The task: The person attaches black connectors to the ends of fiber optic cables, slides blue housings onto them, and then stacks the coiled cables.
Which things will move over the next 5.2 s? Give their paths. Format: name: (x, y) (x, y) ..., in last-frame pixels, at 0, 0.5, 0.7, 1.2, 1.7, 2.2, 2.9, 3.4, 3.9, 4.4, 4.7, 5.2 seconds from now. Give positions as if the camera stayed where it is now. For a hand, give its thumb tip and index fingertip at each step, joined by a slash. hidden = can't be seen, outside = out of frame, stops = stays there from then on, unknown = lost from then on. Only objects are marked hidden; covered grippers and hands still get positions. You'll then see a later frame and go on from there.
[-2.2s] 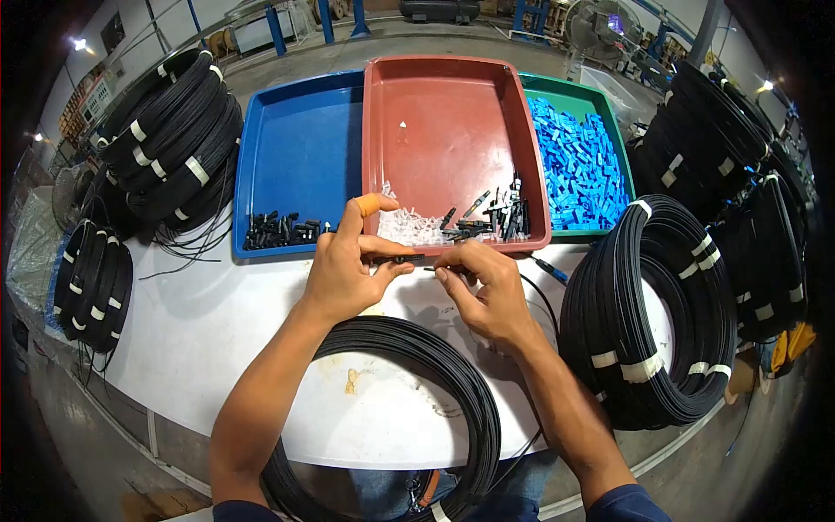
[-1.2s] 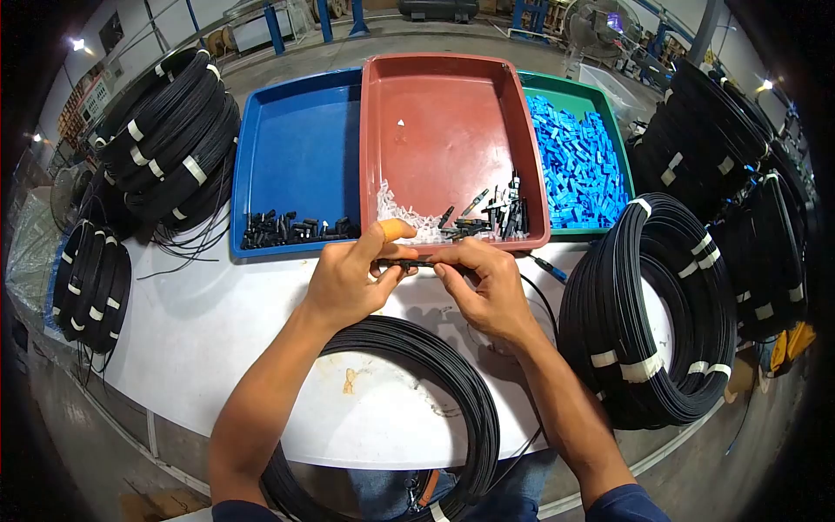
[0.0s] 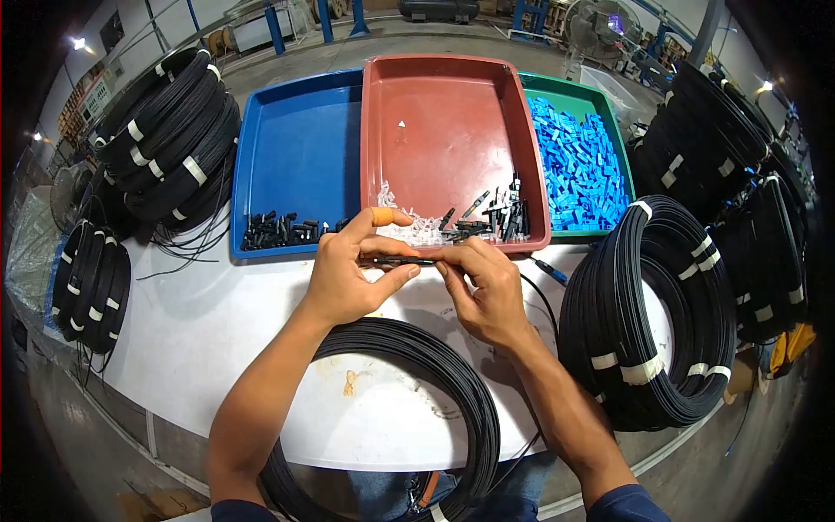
black fiber connector: (398, 261) (392, 259) (391, 262) (409, 270) (411, 273) (430, 271) (433, 277) (435, 279) (434, 277) (437, 277) stops
left hand: (413, 271)/(404, 221) (415, 267)/(396, 238) (415, 269)/(396, 248) (425, 278)/(412, 261) (425, 281)/(420, 270) (426, 282)/(423, 271) (418, 282)/(422, 280) (428, 288)/(428, 281) (422, 282)/(428, 279) (421, 286)/(429, 279) (422, 282)/(426, 272) (422, 283)/(426, 268)
right hand: (443, 265)/(437, 253) (467, 266)/(456, 243) (470, 262)/(470, 246) (451, 276)/(451, 272) (450, 276)/(446, 269) (442, 270)/(442, 261) (442, 279)/(443, 267) (448, 276)/(445, 267) (441, 281)/(441, 269) (447, 277)/(444, 267) (445, 283)/(443, 268) (441, 287)/(440, 270)

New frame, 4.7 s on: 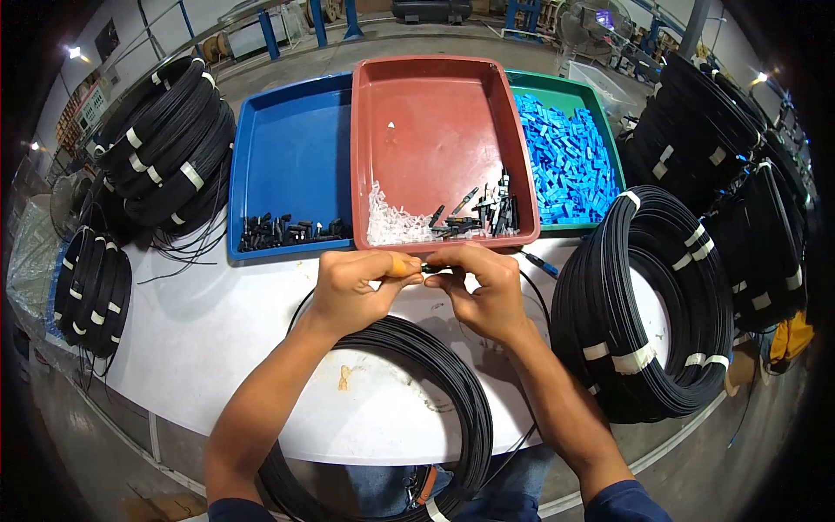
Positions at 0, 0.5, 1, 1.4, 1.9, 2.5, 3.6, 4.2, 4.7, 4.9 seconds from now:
black fiber connector: (431, 269) (431, 271) (409, 265) (389, 265) (388, 263) (391, 282) (400, 275) (407, 250) (401, 256) (401, 258)
left hand: (411, 277)/(414, 267) (412, 278)/(414, 263) (392, 270)/(391, 240) (385, 274)/(386, 231) (385, 268)/(387, 230) (359, 197)/(368, 184) (399, 186)/(398, 181) (384, 256)/(371, 250) stops
right hand: (434, 278)/(431, 263) (430, 282)/(429, 265) (434, 275)/(429, 260) (441, 288)/(400, 260) (445, 293)/(396, 259) (430, 296)/(398, 267) (435, 294)/(410, 268) (432, 265)/(423, 247) stops

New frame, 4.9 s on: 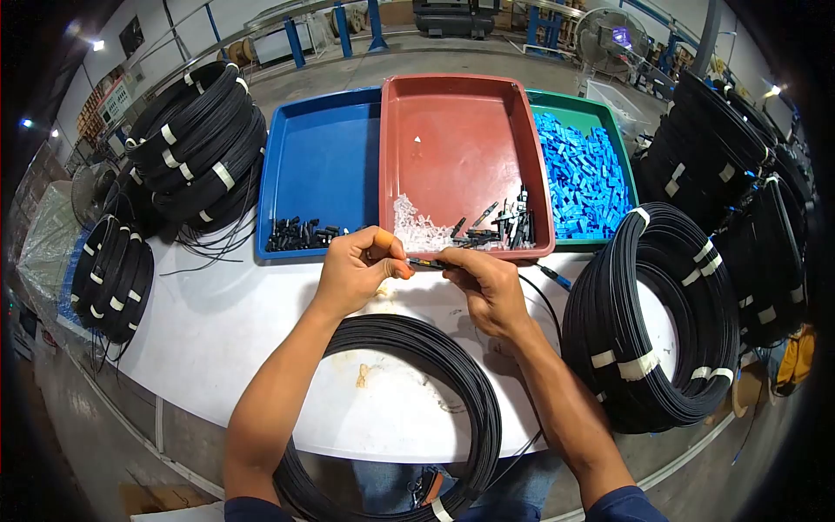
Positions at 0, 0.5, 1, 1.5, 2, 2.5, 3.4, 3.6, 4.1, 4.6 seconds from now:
black fiber connector: (424, 264) (424, 263) (425, 264) (426, 269) (428, 286) (427, 291) (430, 291) (426, 292) (416, 289) (409, 299)
coiled black fiber cable: (386, 422) (387, 422) (386, 422) (388, 421) (387, 421) (386, 422) (388, 421) (388, 421) (396, 417) (422, 368)
left hand: (410, 263)/(399, 257) (408, 260)/(398, 254) (411, 264)/(399, 259) (406, 273)/(403, 266) (421, 313)/(423, 281) (415, 312)/(416, 296) (409, 303)/(416, 297) (410, 304)/(416, 296) (395, 275)/(405, 263) (562, 199)/(563, 189)
right hand: (453, 276)/(441, 256) (456, 278)/(441, 256) (455, 277)/(443, 256) (458, 284)/(444, 262) (467, 277)/(447, 270) (460, 285)/(440, 278) (458, 284)/(441, 279) (455, 288)/(439, 278) (443, 295)/(426, 282) (438, 307)/(421, 288)

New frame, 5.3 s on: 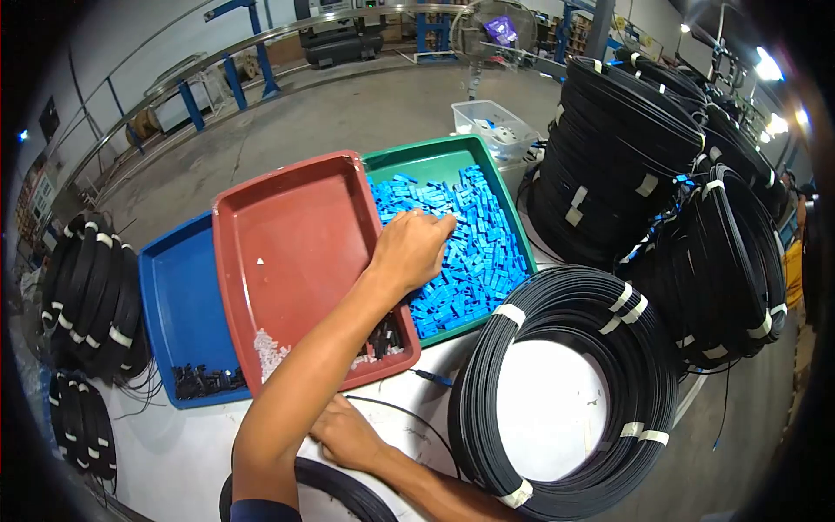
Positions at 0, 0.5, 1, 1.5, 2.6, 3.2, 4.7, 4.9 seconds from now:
black fiber connector: (293, 433) (295, 431) (277, 428) (272, 434) (288, 413) (286, 423) (294, 448) (292, 451)
blue connector housing: hidden (318, 376) (232, 426) (250, 428) (250, 425) (262, 428) (276, 455) (276, 457)
coiled black fiber cable: (311, 502) outside outside outside outside outside outside outside
left hand: (441, 244)/(438, 236) (312, 386)/(322, 356) (241, 432)/(243, 416) (269, 441)/(258, 424) (254, 428)/(245, 406) (270, 434)/(262, 422) (287, 457)/(260, 422) (287, 459)/(266, 425)
right hand: (321, 432)/(291, 419) (319, 432)/(297, 423) (300, 435)/(283, 429) (314, 440)/(274, 439) (315, 416)/(298, 410) (318, 418)/(297, 417) (321, 440)/(303, 443) (316, 445)/(298, 450)

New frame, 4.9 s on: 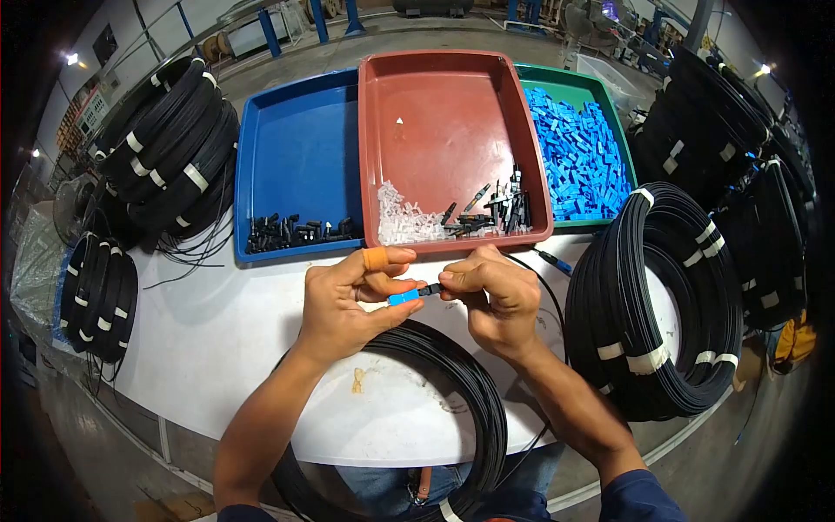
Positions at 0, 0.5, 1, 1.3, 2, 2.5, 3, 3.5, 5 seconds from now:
black fiber connector: (429, 290) (436, 285) (425, 279) (423, 274) (392, 270) (408, 274) (408, 278) stops
left hand: (417, 302)/(407, 251) (423, 300)/(425, 282) (416, 292)/(413, 277) (416, 288)/(412, 276) (382, 266)/(381, 265) (399, 278)/(397, 273) (396, 281)/(397, 278) (398, 281)/(404, 283) (397, 278)/(393, 281)
right hand: (457, 289)/(447, 281) (453, 293)/(443, 283) (434, 277)/(437, 270) (441, 276)/(438, 272) (402, 274)/(394, 267) (429, 275)/(421, 273) (431, 277)/(419, 273) (430, 278)/(426, 271) (419, 280)/(423, 273)

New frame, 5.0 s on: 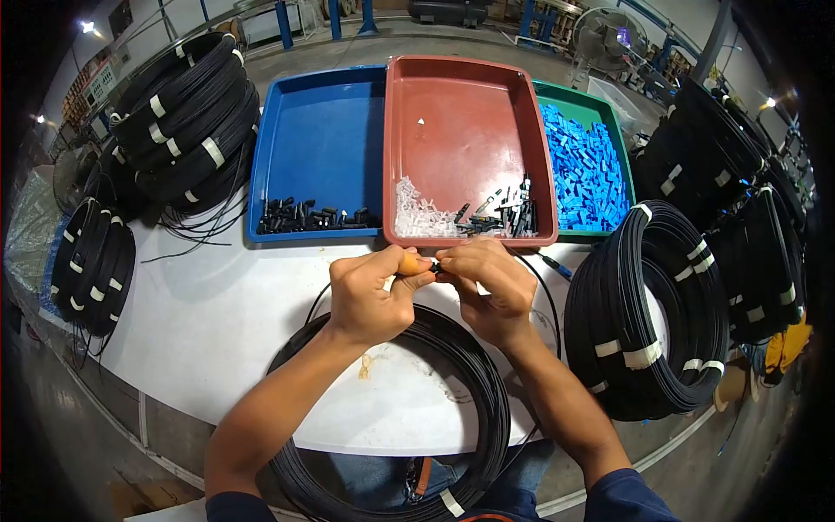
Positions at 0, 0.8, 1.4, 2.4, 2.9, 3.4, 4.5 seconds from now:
black fiber connector: (436, 266) (434, 266) hidden (436, 271) (440, 266) (437, 264) (292, 266)
left hand: (421, 265)/(418, 267) (421, 267)/(417, 266) (415, 268)/(418, 278) (413, 270)/(417, 282) (412, 266)/(417, 271) (410, 260)/(415, 267) (285, 274)/(280, 268)
right hand: (441, 268)/(448, 261) (445, 265)/(447, 256) (438, 277)/(437, 262) (435, 279)/(436, 267) (444, 270)/(445, 257) (438, 269)/(441, 256) (541, 283)/(543, 263)

